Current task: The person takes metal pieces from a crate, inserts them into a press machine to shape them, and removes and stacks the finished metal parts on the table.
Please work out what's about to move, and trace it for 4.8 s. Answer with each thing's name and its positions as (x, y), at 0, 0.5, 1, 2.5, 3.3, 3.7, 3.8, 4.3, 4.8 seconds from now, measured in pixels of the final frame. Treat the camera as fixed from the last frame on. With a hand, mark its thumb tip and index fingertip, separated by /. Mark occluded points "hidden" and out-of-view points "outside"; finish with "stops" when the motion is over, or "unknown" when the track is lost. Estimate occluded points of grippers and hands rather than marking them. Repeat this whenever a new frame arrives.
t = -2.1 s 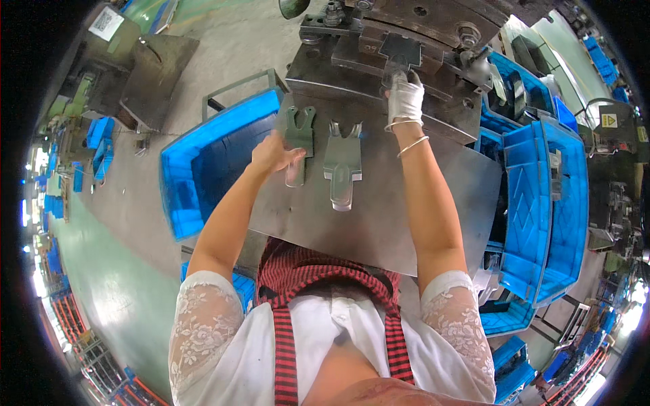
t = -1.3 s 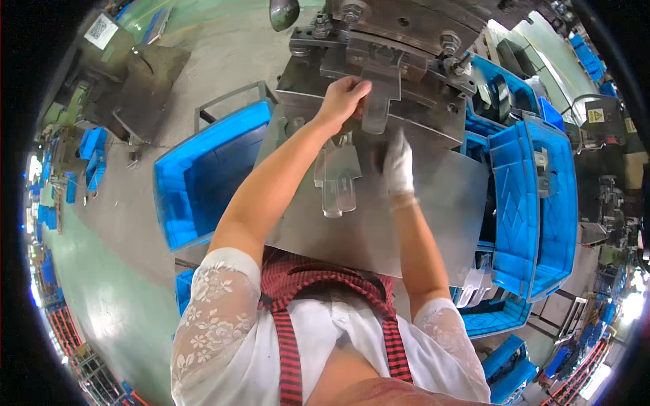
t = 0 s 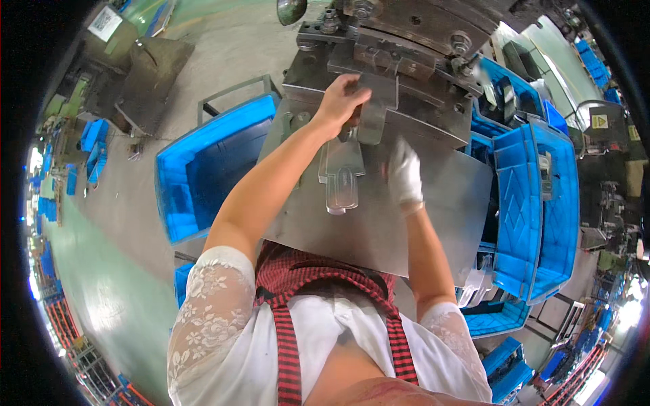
forked metal plate: (376, 99) (397, 63) (384, 79) (348, 169) (348, 169) hidden hidden hidden hidden
forked metal plate: (296, 148) (296, 148) (288, 109) (394, 77) (393, 75) (348, 173) (342, 168) (339, 163) (400, 68)
forked metal plate: hidden hidden (294, 160) (294, 160) (257, 133) (321, 112) (315, 114) (295, 125) (311, 106)
left hand: (371, 91)/(361, 80) (295, 141)/(274, 118) (269, 116)/(275, 123) (382, 74)/(380, 80) (247, 129)/(252, 136) (298, 112)/(304, 116) (293, 115)/(300, 120) (280, 130)/(289, 132) (294, 106)/(300, 113)
right hand: (386, 147)/(384, 148) (394, 74)/(393, 73) (386, 99)/(385, 98) (398, 109)/(390, 110) (393, 100)/(393, 93) (352, 185)/(374, 169) (339, 179)/(364, 151) (336, 180)/(344, 157) (399, 86)/(393, 88)

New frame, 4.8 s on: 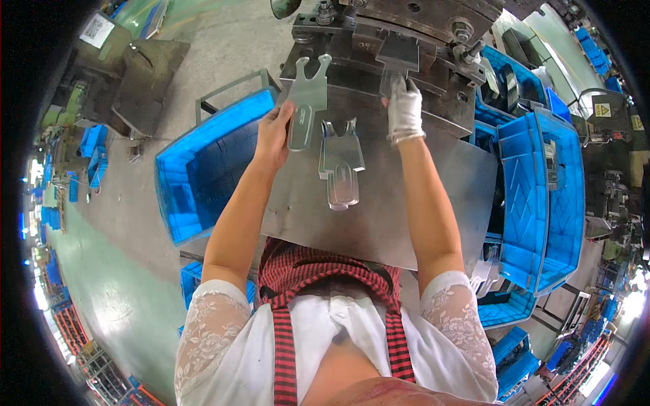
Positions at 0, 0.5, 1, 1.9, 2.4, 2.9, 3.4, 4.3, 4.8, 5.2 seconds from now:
forked metal plate: (397, 57) (391, 52) (354, 152) (351, 160) hidden hidden hidden hidden hidden hidden
forked metal plate: (307, 100) (312, 106) (357, 88) (396, 72) (350, 154) (335, 150) (332, 152) stops
left hand: (289, 101)/(296, 108) (294, 110)/(304, 114) (339, 86)/(338, 95) (334, 128)/(328, 120) (339, 146)/(321, 128) (342, 155)/(321, 134) (345, 162)/(322, 145) (212, 170)/(206, 183) (279, 184)/(281, 160) (296, 185)/(304, 166)
right hand: (397, 76)/(391, 78) (392, 61)/(385, 63) (367, 155)/(366, 152) (402, 73)/(401, 66) (365, 157)/(373, 144) (353, 158)/(362, 134) (355, 163)/(364, 142) (395, 157)/(396, 147) (396, 153)/(394, 145) (389, 160)/(387, 151)

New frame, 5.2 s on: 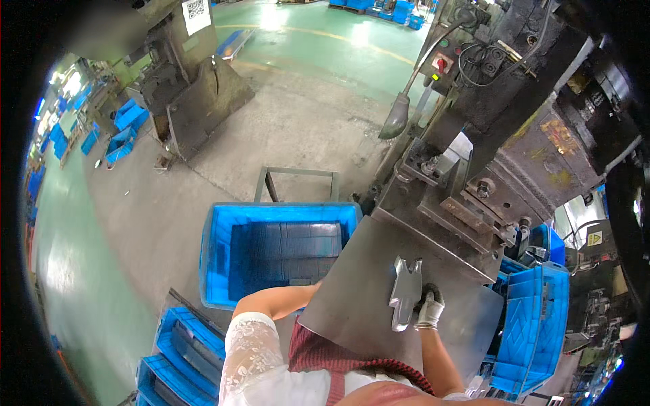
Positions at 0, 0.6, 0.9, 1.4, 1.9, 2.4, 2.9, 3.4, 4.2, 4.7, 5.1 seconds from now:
stack of flat metal blanks: hidden hidden hidden hidden hidden hidden (323, 282) (291, 280) (244, 236) (326, 330) (348, 313)
left hand: (343, 292)/(354, 277) (346, 293)/(358, 279) (346, 294)/(358, 281) (342, 286)/(354, 283) (322, 294)/(337, 292) (339, 288)/(349, 282) (312, 296)/(326, 288) (277, 294)/(284, 281) (238, 248)/(247, 233) (276, 290)/(309, 279) (286, 314)/(326, 304)
right hand: (428, 291)/(427, 284) (428, 290)/(427, 284) (429, 288)/(428, 281) (430, 292)/(429, 285) (434, 286)/(432, 280) (326, 265)/(331, 261) (330, 273)/(340, 273) (284, 300)/(284, 272) (249, 260)/(261, 230) (358, 319)/(308, 324) (358, 328)/(352, 313)

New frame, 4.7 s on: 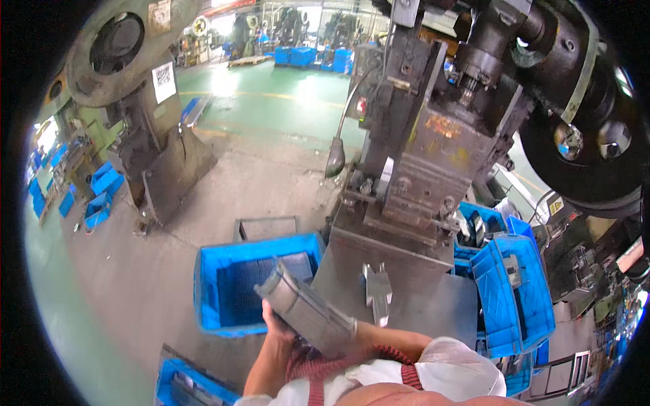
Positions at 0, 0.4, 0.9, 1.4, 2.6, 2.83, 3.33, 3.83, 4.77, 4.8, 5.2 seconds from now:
stack of flat metal blanks: (305, 310) (331, 303) (341, 276) (342, 259) (384, 264) stops
forked metal plate: hidden hidden hidden hidden (368, 250) (400, 235) (406, 215) (402, 223) (374, 284) stops
forked metal plate: hidden hidden hidden hidden hidden (361, 232) (334, 248) (339, 242) (404, 215) (403, 215) (392, 248)
forked metal plate: hidden hidden hidden hidden hidden hidden hidden hidden (320, 269) (317, 267) (371, 242)
left hand: (262, 290)/(286, 279) (273, 314)/(304, 301) (324, 277)/(334, 278) (323, 274)/(314, 261) (355, 242)/(354, 249) (355, 229)/(352, 234) (329, 252)/(331, 248) (340, 243)/(339, 244) (321, 268)/(304, 266) (320, 267)/(303, 266) (363, 243)/(363, 247)
right hand: (327, 294)/(290, 306) (334, 313)/(327, 306) (331, 291)/(342, 278) (331, 278)/(345, 261) (371, 271)/(365, 272) (396, 250)/(390, 254) (406, 219)/(400, 225) (402, 241)/(401, 241) (402, 222)/(400, 222) (402, 222)/(400, 222) (397, 266)/(397, 261)

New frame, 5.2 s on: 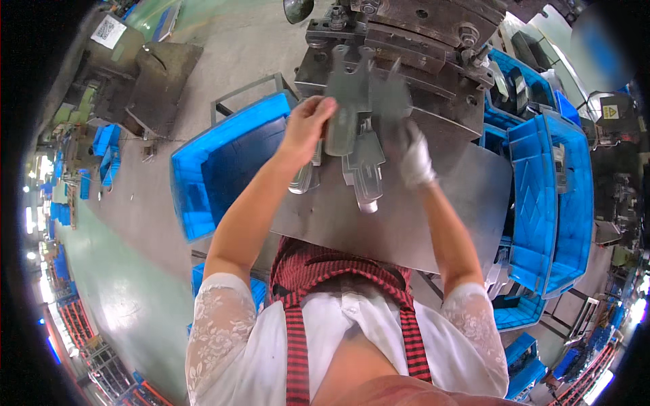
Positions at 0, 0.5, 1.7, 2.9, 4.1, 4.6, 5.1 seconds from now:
forked metal plate: (391, 104) (363, 157) hidden hidden hidden hidden hidden
forked metal plate: (347, 97) (401, 57) (360, 155) hidden hidden hidden hidden
forked metal plate: hidden hidden (337, 71) (408, 65) (361, 157) hidden hidden
forked metal plate: hidden hidden hidden (295, 145) (410, 68) (360, 156) (360, 156)
forked metal plate: hidden hidden hidden hidden (300, 144) (398, 80) (406, 57)
left hand: (331, 102)/(335, 107) (389, 54)/(381, 61) (324, 74)/(325, 79) (292, 138)/(273, 147) (292, 145)/(277, 150) (388, 79)/(386, 84) (313, 112)/(293, 98)
right hand: (398, 129)/(400, 121) (406, 69)/(404, 67) (371, 144)/(379, 138) (405, 62)/(403, 65) (405, 58)/(403, 62) (406, 136)/(408, 137) (405, 67)/(400, 66)

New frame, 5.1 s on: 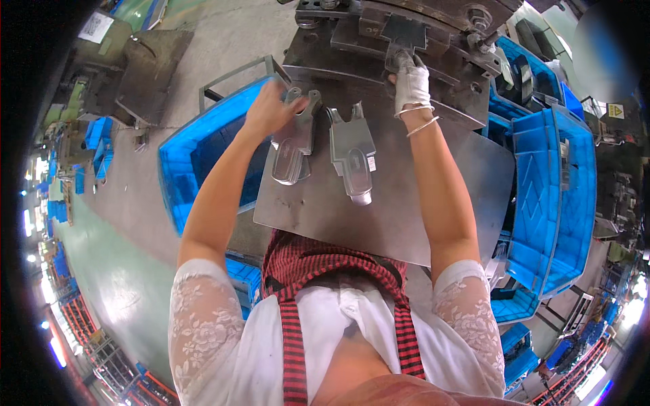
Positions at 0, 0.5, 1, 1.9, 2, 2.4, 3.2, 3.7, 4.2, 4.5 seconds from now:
forked metal plate: (404, 41) (410, 54) (361, 155) (361, 155) (361, 155) (351, 147) hidden hidden hidden hidden
forked metal plate: (295, 135) (276, 110) (401, 65) (406, 45) (414, 81) (393, 119) (368, 136) (351, 147) stops
forked metal plate: hidden hidden hidden hidden hidden hidden (374, 87) (406, 40) (410, 52) (387, 88)
forked metal plate: hidden hidden hidden hidden hidden hidden hidden hidden (276, 98) (348, 71)
left hand: (303, 98)/(282, 83) (260, 106)/(265, 112) (391, 59)/(388, 63) (315, 124)/(304, 111) (352, 134)/(336, 132) (340, 119)/(327, 121) (349, 85)/(347, 90) (333, 133)/(319, 99) (260, 105)/(264, 110) (333, 73)/(333, 83)
right hand: (403, 50)/(398, 50) (409, 47)/(409, 50) (395, 149)/(401, 145) (412, 61)/(411, 56) (409, 113)/(407, 104) (401, 151)/(394, 150) (373, 122)/(372, 115) (406, 51)/(402, 53) (405, 51)/(402, 53) (386, 108)/(383, 112)

